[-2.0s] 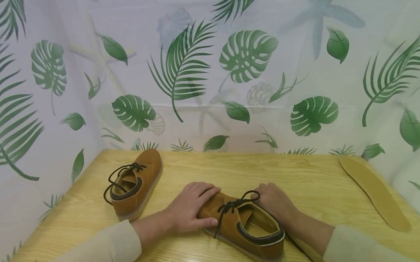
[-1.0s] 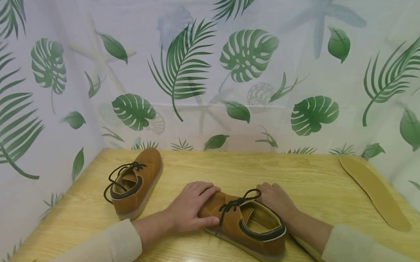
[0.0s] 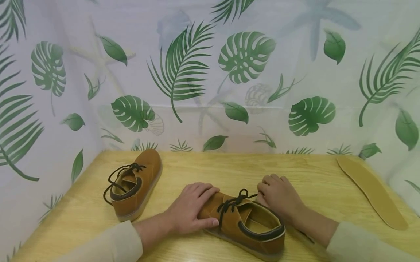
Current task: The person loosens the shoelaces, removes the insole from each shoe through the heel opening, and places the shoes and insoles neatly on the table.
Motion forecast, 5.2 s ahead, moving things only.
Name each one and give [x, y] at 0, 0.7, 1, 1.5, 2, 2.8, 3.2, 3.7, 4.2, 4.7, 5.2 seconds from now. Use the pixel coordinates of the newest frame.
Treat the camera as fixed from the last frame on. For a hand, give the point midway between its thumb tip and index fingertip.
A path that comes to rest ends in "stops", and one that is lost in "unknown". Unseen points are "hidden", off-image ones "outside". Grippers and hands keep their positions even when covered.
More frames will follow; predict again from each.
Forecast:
black shoelace: [239, 200] [232, 204] [231, 204] [231, 204] [231, 205] [235, 209] [235, 210] [234, 209] [233, 206] [235, 208] [238, 205]
right hand: [263, 188] [241, 191] [240, 192] [240, 190] [238, 195] [237, 201] [244, 200] [241, 196] [239, 196] [239, 197] [242, 193]

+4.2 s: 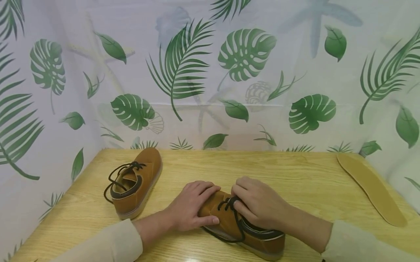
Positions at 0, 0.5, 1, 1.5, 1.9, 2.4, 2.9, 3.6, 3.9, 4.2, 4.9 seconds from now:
black shoelace: [233, 205] [235, 206] [239, 203] [240, 203] [240, 203] [241, 200] [241, 199] [241, 198] [243, 198] [246, 198] [251, 197]
right hand: [239, 194] [239, 195] [242, 191] [245, 189] [246, 188] [250, 184] [250, 176] [254, 181] [258, 180] [264, 181] [271, 183]

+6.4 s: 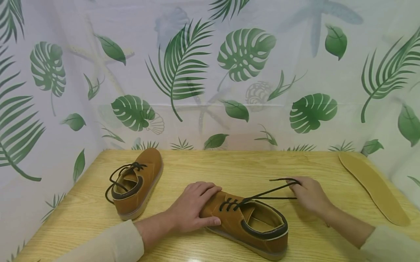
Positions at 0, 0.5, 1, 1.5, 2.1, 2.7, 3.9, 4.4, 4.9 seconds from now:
black shoelace: [259, 197] [246, 197] stops
right hand: [287, 178] [293, 170] [271, 174] [260, 202] [254, 229] [249, 219] [256, 211] [255, 201] [254, 202]

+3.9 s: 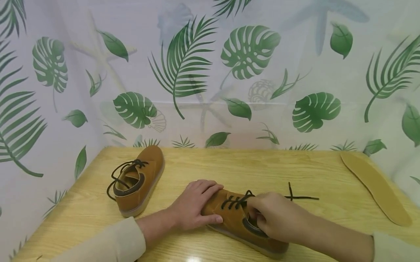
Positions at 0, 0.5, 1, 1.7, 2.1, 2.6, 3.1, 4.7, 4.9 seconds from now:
tan insole: hidden [255, 215] [260, 218] [259, 219] [256, 218] [259, 217] [263, 214] [310, 189] [319, 164]
right hand: [258, 210] [258, 200] [256, 201] [260, 215] [259, 213] [260, 201] [266, 192] [331, 143] [348, 120]

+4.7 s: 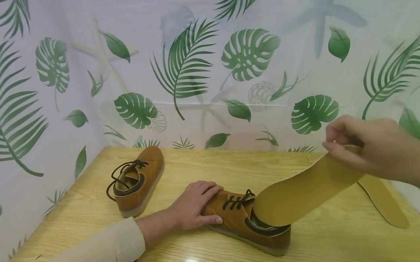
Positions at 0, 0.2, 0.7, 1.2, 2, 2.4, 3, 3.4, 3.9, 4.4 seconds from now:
brown leather shoe: [247, 219] [246, 219] [246, 220] [246, 219] [246, 218] [246, 218] [244, 209] [243, 208] [244, 209] [235, 208]
black shoelace: [249, 196] [249, 196] [249, 196] [249, 196] [249, 196] [249, 196] [263, 191] [266, 193] [277, 194] [278, 199]
tan insole: [308, 188] [317, 165] [340, 152] [352, 176] [333, 182] stops
right hand: [329, 143] [346, 121] [358, 125] [373, 159] [329, 179] [319, 179] stops

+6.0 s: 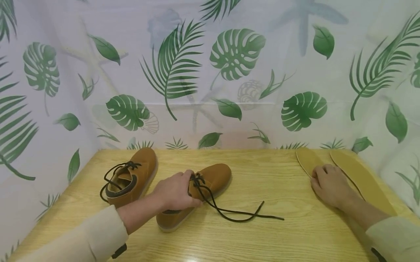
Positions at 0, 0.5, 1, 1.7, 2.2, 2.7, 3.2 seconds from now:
brown leather shoe: [194, 196] [193, 197] [187, 182] [143, 156] [110, 154] [91, 164] hidden
black shoelace: [217, 208] [216, 208] [203, 196] [157, 173] [127, 166] [118, 165] hidden
left hand: [206, 184] [201, 181] [193, 168] [153, 144] [124, 143] [106, 151] unknown

